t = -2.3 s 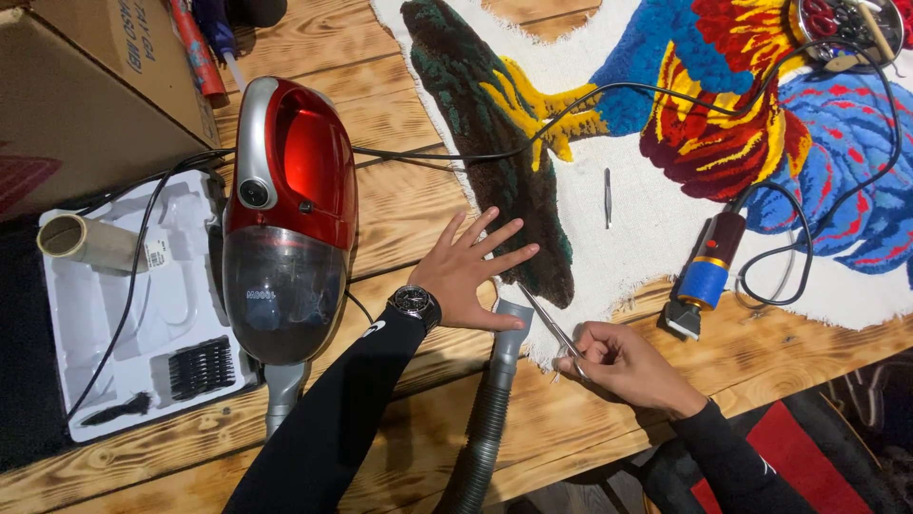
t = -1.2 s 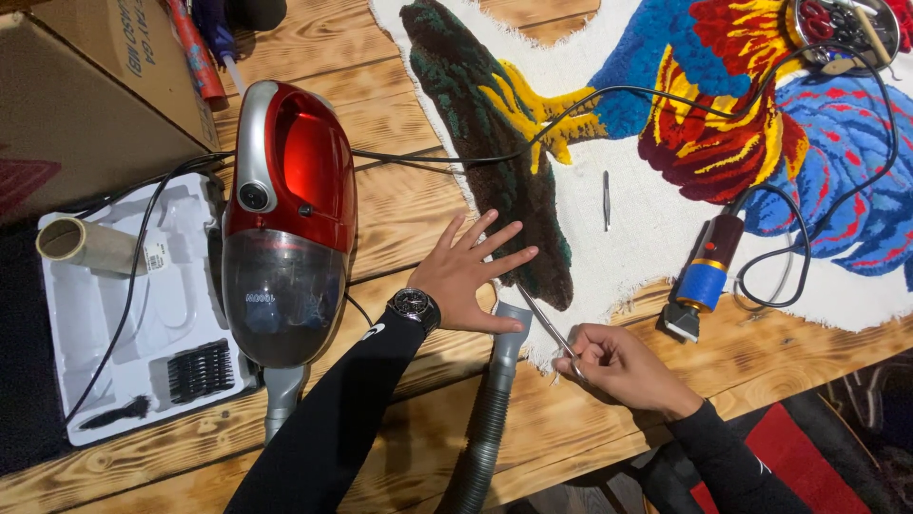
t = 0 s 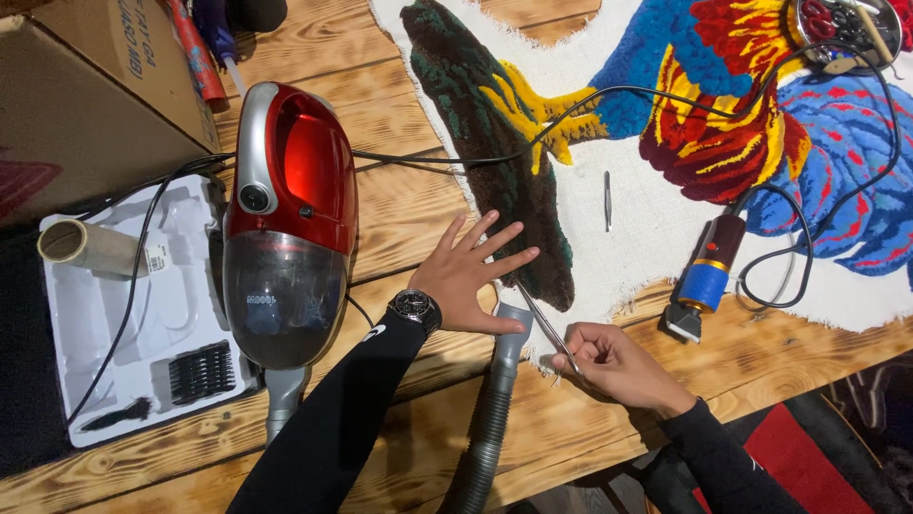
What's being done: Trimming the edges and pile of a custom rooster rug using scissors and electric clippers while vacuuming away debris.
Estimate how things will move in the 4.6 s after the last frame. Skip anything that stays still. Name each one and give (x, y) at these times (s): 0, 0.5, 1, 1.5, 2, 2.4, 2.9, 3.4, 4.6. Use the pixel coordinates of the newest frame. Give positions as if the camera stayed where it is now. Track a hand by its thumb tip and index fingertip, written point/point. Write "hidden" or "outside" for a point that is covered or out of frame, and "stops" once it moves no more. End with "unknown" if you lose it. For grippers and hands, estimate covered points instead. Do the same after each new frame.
right hand: (557, 357)/(583, 370) (558, 363)/(582, 370) (555, 371)/(589, 374) (557, 371)/(591, 372) (569, 377)/(603, 374) (569, 378)/(603, 382) (572, 378)/(599, 378) (583, 371)/(613, 376) (570, 366)/(598, 365)

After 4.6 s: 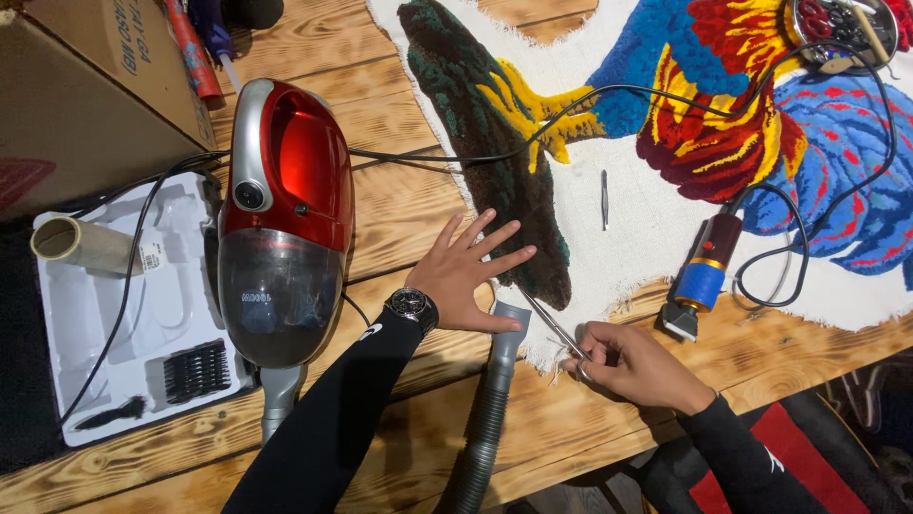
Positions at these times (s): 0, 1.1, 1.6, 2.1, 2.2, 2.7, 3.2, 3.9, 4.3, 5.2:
long metal scissors: (561, 334) (559, 334) (555, 333) (552, 333) (551, 334) (553, 334) (555, 328) (580, 327) (588, 322) (539, 206)
gray vacuum hose with nozzle: (499, 371) (499, 372) (498, 371) (497, 372) (498, 371) (500, 372) (503, 373) (505, 377) (508, 384) (485, 325)
left hand: (517, 334)/(532, 249) (518, 334)/(533, 249) (517, 334)/(532, 249) (517, 334)/(532, 248) (517, 334)/(532, 249) (519, 334)/(533, 246) (519, 334)/(524, 232) (520, 338)/(525, 236) (523, 339)/(481, 264) (493, 335)/(488, 280)
right hand: (568, 365)/(596, 364) (570, 359)/(586, 367) (565, 357)/(581, 369) (562, 360)/(574, 370) (559, 362)/(575, 374) (563, 356)/(576, 368) (562, 353)/(575, 365) (587, 357)/(603, 368) (575, 352)/(579, 357) (521, 221)/(515, 230)

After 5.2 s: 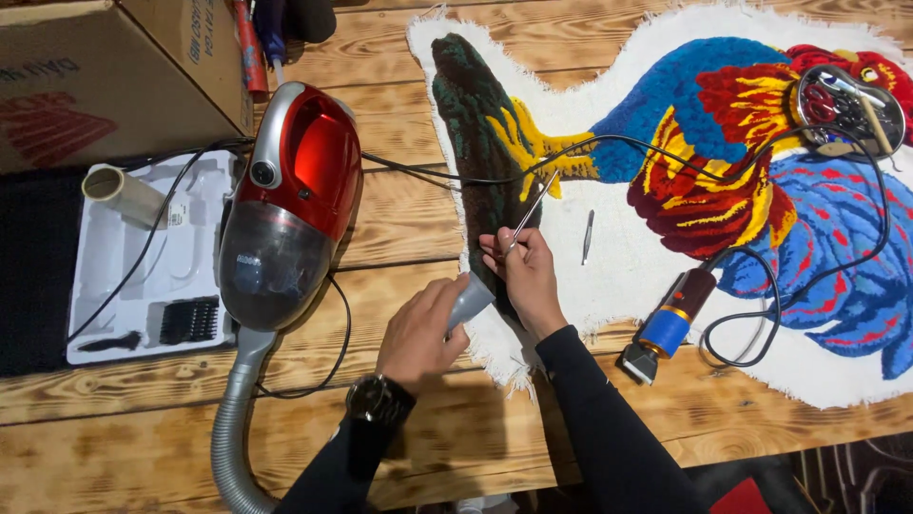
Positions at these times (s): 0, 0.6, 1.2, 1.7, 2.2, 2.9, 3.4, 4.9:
long metal scissors: (525, 221) (524, 225) (536, 231) (541, 244) (523, 260) (513, 300) (470, 352) (462, 344)
gray vacuum hose with nozzle: (452, 317) (452, 328) (429, 355) (432, 336) (395, 324) stops
left hand: (459, 329)/(462, 277) (471, 323)/(462, 305) (468, 347)/(471, 249) (455, 347)/(444, 298) (464, 312)/(461, 267) (454, 320)/(453, 281) (451, 327)/(452, 288) (447, 327)/(452, 292)
right hand: (506, 232)/(501, 240) (507, 231)/(503, 243) (515, 243)/(510, 252) (518, 255)/(515, 266) (497, 280)/(496, 286) (489, 318)/(488, 323) (451, 382)/(456, 399) (444, 369)/(443, 385)

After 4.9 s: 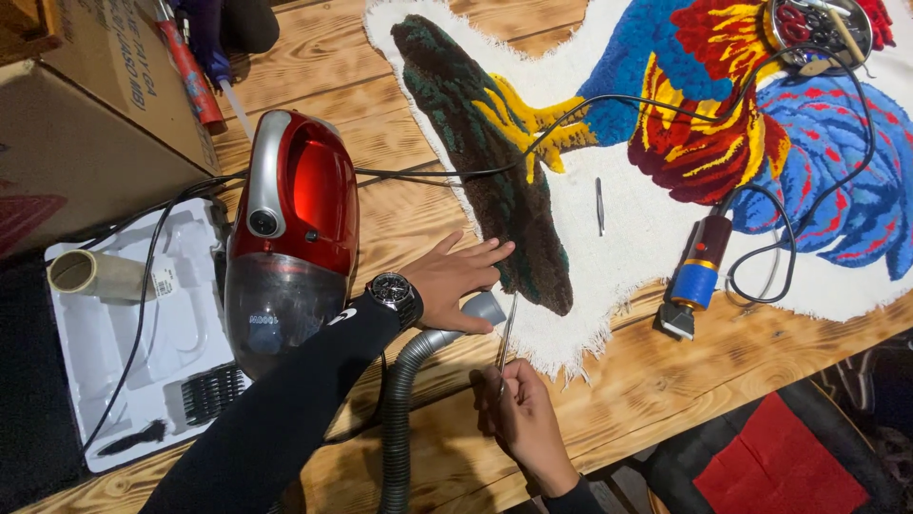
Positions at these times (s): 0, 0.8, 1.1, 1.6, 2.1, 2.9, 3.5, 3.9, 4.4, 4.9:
right hand: (495, 373)/(496, 389) (492, 367)/(493, 381) (493, 367)/(501, 387) (491, 374)/(499, 392) (495, 372)/(502, 386) (497, 369)/(503, 382) (496, 365)/(503, 383) (502, 375)/(506, 385) (505, 373)/(510, 379) (504, 370)/(517, 384)

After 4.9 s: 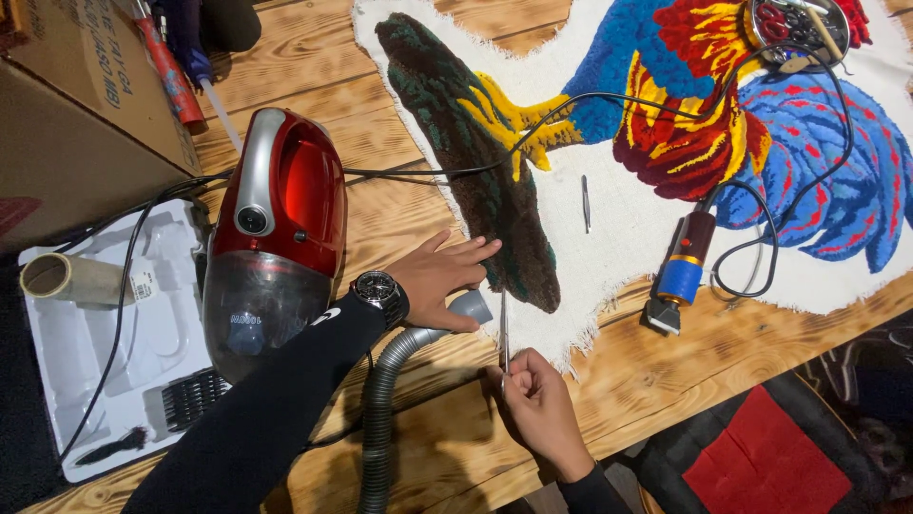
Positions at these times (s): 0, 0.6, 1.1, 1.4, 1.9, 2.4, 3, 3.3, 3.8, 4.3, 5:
long metal scissors: (504, 341) (504, 341) (510, 342) (507, 346) (512, 334) (510, 330) (551, 338) (554, 311) stops
right hand: (496, 370)/(509, 384) (498, 370)/(511, 384) (502, 368)/(518, 382) (502, 381)/(519, 395) (505, 368)/(526, 379) (504, 363)/(526, 375) (571, 371)/(589, 375) (587, 337)/(601, 330) (589, 335)/(598, 326) (586, 328)/(600, 324) (583, 335)/(599, 326)

